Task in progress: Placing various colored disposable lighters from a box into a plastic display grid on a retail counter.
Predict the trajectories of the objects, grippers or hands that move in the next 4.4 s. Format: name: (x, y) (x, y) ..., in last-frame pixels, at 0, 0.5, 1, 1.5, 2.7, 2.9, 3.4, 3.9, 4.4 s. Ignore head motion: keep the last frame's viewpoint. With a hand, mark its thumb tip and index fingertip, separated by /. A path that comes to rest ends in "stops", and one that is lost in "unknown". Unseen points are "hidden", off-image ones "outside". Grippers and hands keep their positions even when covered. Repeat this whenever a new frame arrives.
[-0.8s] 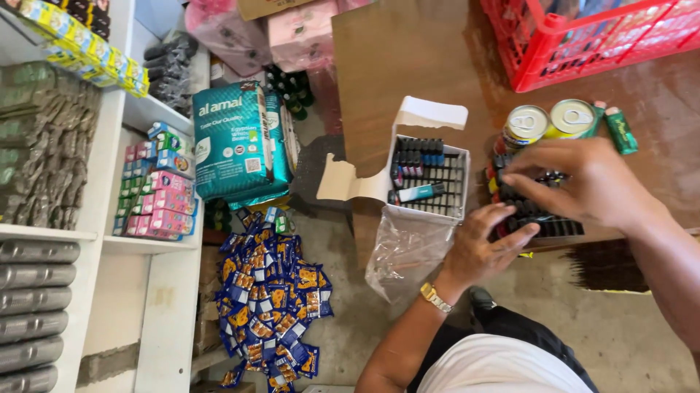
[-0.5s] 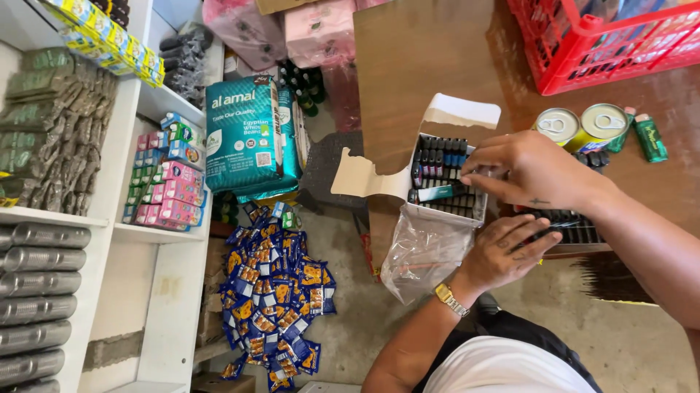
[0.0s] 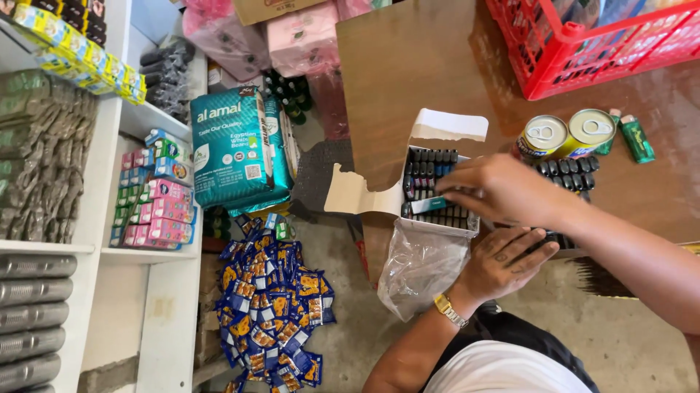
red disposable lighter: (407, 210) (408, 204) (409, 199) (572, 172) hidden hidden hidden hidden hidden
teal disposable lighter: (431, 204) (431, 204) (431, 204) (431, 204) (431, 204) (431, 204) (431, 204) (446, 202) (634, 199)
left hand: (539, 260)/(555, 246) (539, 258)/(540, 253) (539, 257)/(536, 248) (545, 254)/(556, 236) (541, 245)/(553, 229) (542, 246)/(555, 230) (546, 245)/(550, 232) (548, 249)/(563, 231) (543, 251)/(553, 228)
right hand: (453, 200)/(443, 188) (403, 227)/(405, 202) (409, 212)/(414, 200) (600, 170)/(595, 146) (595, 217)/(597, 188) (604, 219)/(596, 187) (452, 198)/(454, 197) (471, 208)/(470, 196) (669, 201)/(659, 184)

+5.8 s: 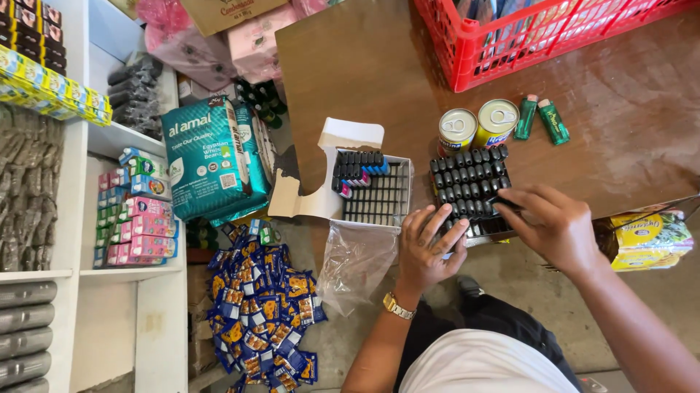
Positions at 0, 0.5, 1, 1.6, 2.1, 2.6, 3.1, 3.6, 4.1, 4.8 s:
pink disposable lighter: (346, 190) (346, 190) (346, 190) (347, 183) (487, 226) hidden hidden hidden hidden hidden
pink disposable lighter: (364, 178) (364, 178) (364, 178) hidden hidden hidden hidden (360, 175) (502, 221) hidden
left hand: (462, 237)/(464, 221) (462, 242)/(467, 224) (468, 248)/(466, 219) (467, 247)/(467, 222) (473, 244)/(468, 212) (477, 233)/(466, 209) (475, 227)/(478, 210) (476, 233)/(479, 216) (478, 238)/(479, 216) (478, 235)/(464, 203)
right hand: (502, 210)/(504, 193) (500, 212)/(503, 196) (387, 210)/(377, 191) (349, 194)/(352, 169) (500, 238)/(500, 213) (481, 235)/(470, 204) (354, 172)/(352, 159) (367, 176)/(369, 151) (519, 234)/(524, 209) (452, 219)/(432, 191)

